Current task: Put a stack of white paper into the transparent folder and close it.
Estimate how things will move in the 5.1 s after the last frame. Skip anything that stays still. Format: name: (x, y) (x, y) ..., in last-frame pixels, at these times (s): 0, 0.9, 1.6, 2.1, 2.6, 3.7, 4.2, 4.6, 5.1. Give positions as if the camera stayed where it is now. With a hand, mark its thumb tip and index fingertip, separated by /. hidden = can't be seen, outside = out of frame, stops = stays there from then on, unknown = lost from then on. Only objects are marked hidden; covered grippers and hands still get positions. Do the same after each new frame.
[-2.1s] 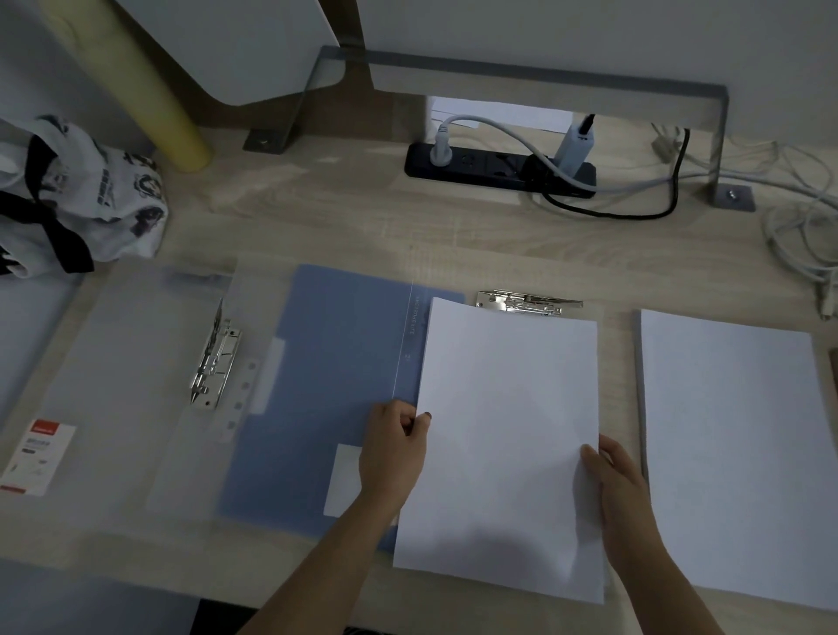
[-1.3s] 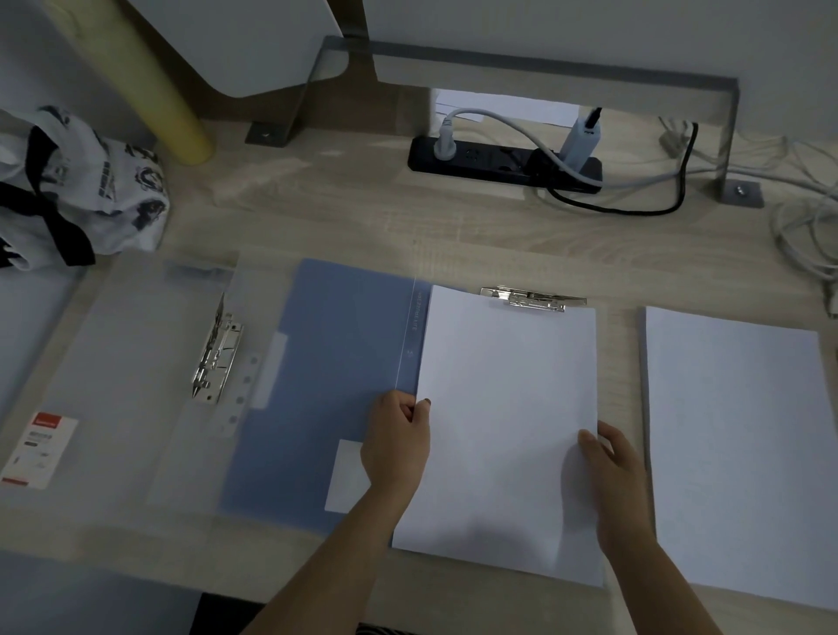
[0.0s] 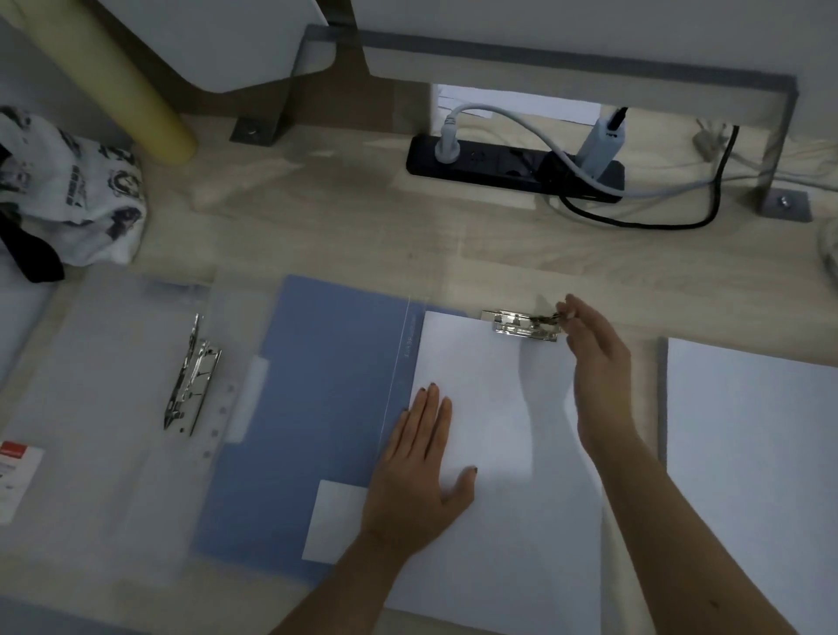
transparent clip folder: (380, 432) (380, 432) (380, 432) (380, 432) (380, 432) (380, 432) (380, 432) (380, 432) (223, 395)
stack of white paper: (504, 465) (501, 463) (552, 446) stops
stack of white paper: (762, 484) (762, 484) (762, 484) (750, 497) (775, 502) (635, 425) (383, 437) (340, 408) (350, 396)
left hand: (471, 460)/(444, 398) (469, 460)/(443, 399) (595, 478)/(590, 424) (695, 475)/(713, 487) (713, 479)/(730, 464) (573, 453)/(589, 426) (251, 458)/(263, 443) (120, 412)/(135, 383) (165, 371)/(194, 348)
right hand: (572, 321)/(567, 294) (480, 337)/(489, 302) (725, 483)/(712, 450) (715, 485)/(709, 457) (723, 480)/(720, 454) (776, 469)/(778, 431) (417, 499)/(411, 462) (337, 466)/(340, 430) (338, 453)/(350, 416)

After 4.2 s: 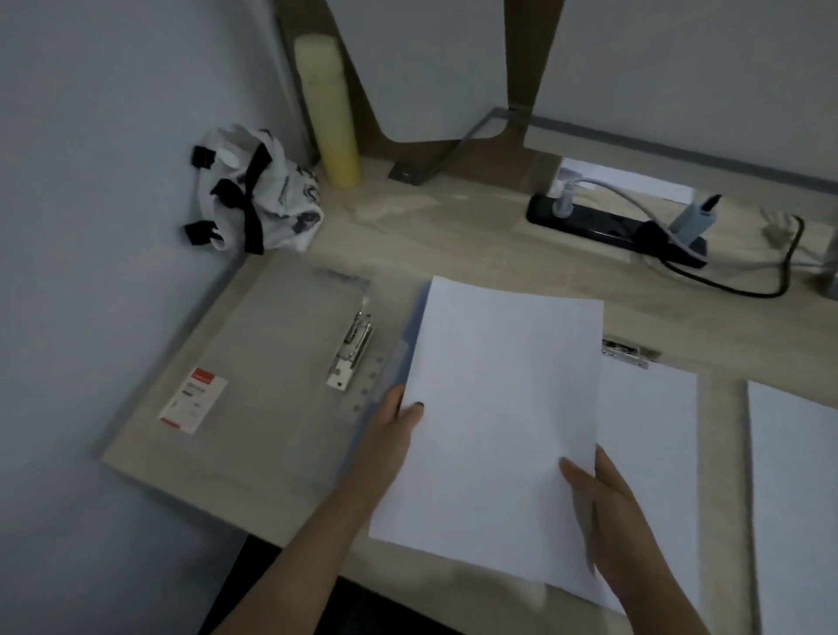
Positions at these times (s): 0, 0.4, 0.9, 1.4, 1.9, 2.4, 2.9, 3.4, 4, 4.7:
transparent clip folder: (367, 380) (367, 380) (366, 373) (353, 370) (349, 372) (344, 372) (346, 369) (349, 371) (350, 363) (652, 459)
stack of white paper: (500, 426) (448, 400) (452, 392) (437, 394) (437, 398) (433, 399) (432, 400) (433, 402) (430, 397) (646, 458)
left hand: (424, 406)/(431, 397) (318, 354)/(327, 336) (347, 332)/(362, 322) (348, 328)/(363, 318) (342, 322)/(354, 327) (335, 334)/(343, 358) (340, 361)/(338, 382) (340, 380)/(333, 388) (326, 354)/(347, 365) (613, 439)/(614, 414)
right hand: (559, 463)/(555, 431) (483, 430)/(483, 403) (480, 421)/(486, 397) (468, 421)/(475, 401) (471, 428)/(478, 408) (471, 430)/(476, 410) (472, 433)/(475, 413) (473, 433)/(481, 413) (455, 439)/(471, 404) (739, 426)/(700, 411)

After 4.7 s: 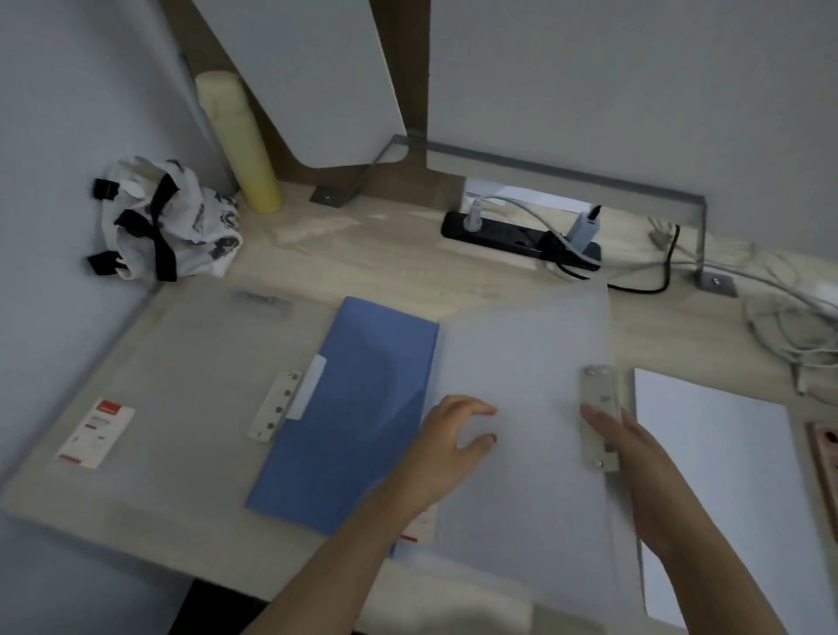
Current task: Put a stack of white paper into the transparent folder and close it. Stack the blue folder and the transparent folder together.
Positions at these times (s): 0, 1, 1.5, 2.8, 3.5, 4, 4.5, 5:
blue folder: (354, 412) (359, 413) (349, 415) (554, 462) (507, 450) (405, 427) stops
transparent clip folder: (183, 393) (183, 393) (183, 393) (183, 393) (183, 393) (183, 393) (207, 403) (241, 399)
left hand: (492, 431)/(496, 408) (341, 382)/(316, 353) (344, 351)/(337, 363) (460, 399)/(460, 394) (435, 427)/(408, 379) (267, 402)/(261, 374) (133, 408)/(86, 392) (118, 415)/(136, 430)
right hand: (584, 408)/(559, 398) (491, 449)/(529, 414) (489, 444)/(528, 412) (626, 467)/(605, 459) (568, 486)/(583, 458) (436, 441)/(442, 398) (240, 438)/(255, 424) (263, 396)/(265, 375)

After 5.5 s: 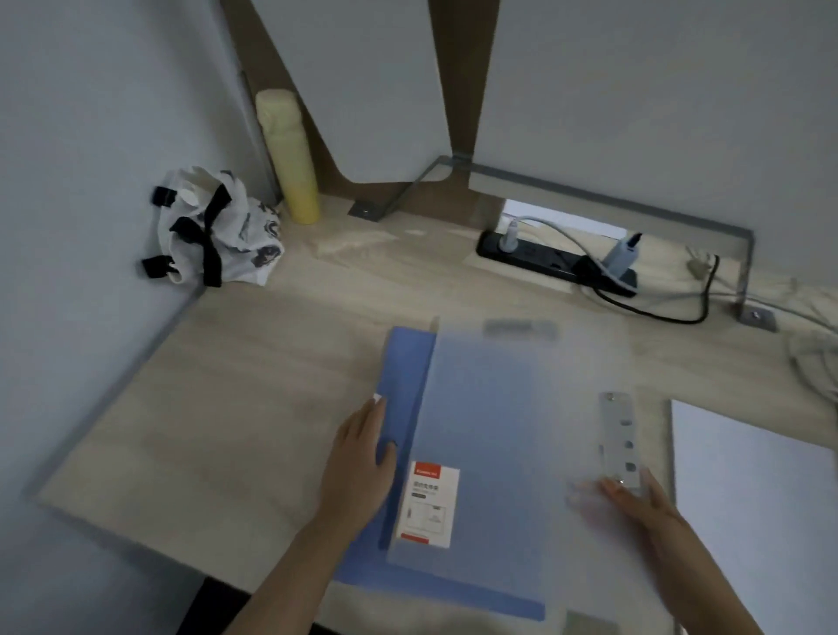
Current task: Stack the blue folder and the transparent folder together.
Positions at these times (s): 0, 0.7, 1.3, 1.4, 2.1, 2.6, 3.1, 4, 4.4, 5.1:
blue folder: (445, 458) (450, 456) (327, 441) (307, 437) (287, 423) stops
transparent clip folder: (524, 458) (670, 516) (556, 502) (539, 498) (523, 483) (522, 462) (419, 444) (450, 445) (451, 438) (443, 437)
left hand: (391, 431)/(381, 389) (550, 496)/(496, 426) (418, 471)/(373, 413) (400, 469)/(356, 411) (467, 490)/(450, 433) (488, 429)/(464, 416) (389, 368)/(410, 385) (277, 411)/(295, 409) (278, 420)/(294, 414) (305, 334)/(310, 358)
right hand: (598, 485)/(585, 463) (769, 557)/(748, 525) (632, 545)/(622, 532) (613, 543)/(604, 528) (603, 528)/(603, 508) (626, 454)/(584, 436) (389, 451)/(403, 404) (423, 502)/(451, 442) stops

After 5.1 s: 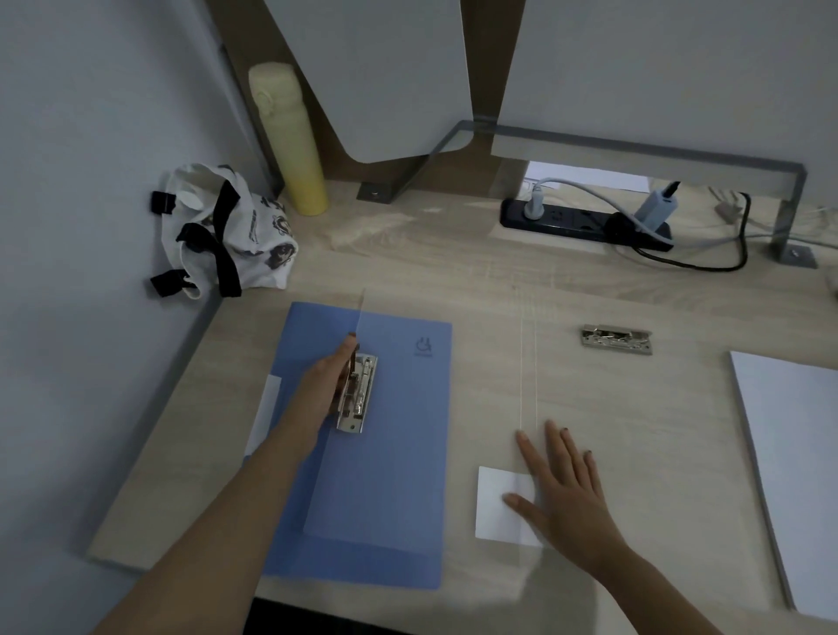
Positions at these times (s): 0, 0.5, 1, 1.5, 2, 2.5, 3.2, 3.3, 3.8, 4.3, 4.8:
stack of white paper: (799, 471) (799, 471) (799, 471) (799, 471) (799, 471) (799, 471) (799, 471) (799, 471) (806, 496) (829, 498) (821, 502)
left hand: (356, 336)/(365, 362) (363, 340)/(357, 366) (547, 390)/(534, 369) (566, 377)/(542, 349) (561, 381)/(544, 346) (560, 380)/(543, 345) (683, 416)/(665, 384) (756, 441)/(737, 417) (789, 452)/(799, 456) (825, 470)/(807, 447) (793, 483)/(770, 423)
right hand: (517, 498)/(528, 426) (509, 479)/(525, 430) (594, 407)/(593, 386) (597, 346)/(591, 324) (608, 330)/(613, 320) (659, 331)/(656, 327) outside/(822, 441) (837, 468)/(817, 448) (801, 466)/(796, 453) outside (830, 467)/(810, 450)

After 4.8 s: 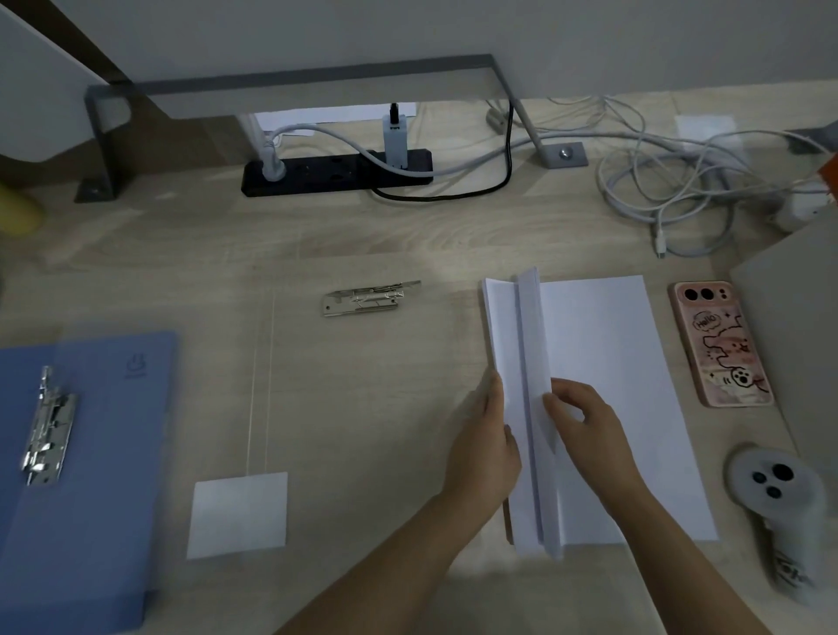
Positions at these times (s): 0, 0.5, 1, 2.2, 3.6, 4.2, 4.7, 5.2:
stack of white paper: (613, 408) (612, 409) (615, 406) (608, 406) (413, 437) (393, 433) (395, 427) (389, 424)
left hand: (508, 422)/(492, 361) (511, 429)/(493, 372) (509, 420)/(505, 384) (511, 427)/(501, 378) (315, 435)/(309, 409) (282, 429)/(281, 439) (278, 420)/(276, 435) (269, 417)/(270, 428)
right hand: (547, 394)/(544, 377) (547, 395)/(544, 377) (551, 396)/(556, 348) (529, 399)/(519, 379) (475, 416)/(460, 411) (442, 407)/(431, 404) (444, 393)/(440, 388) (438, 389)/(436, 387)

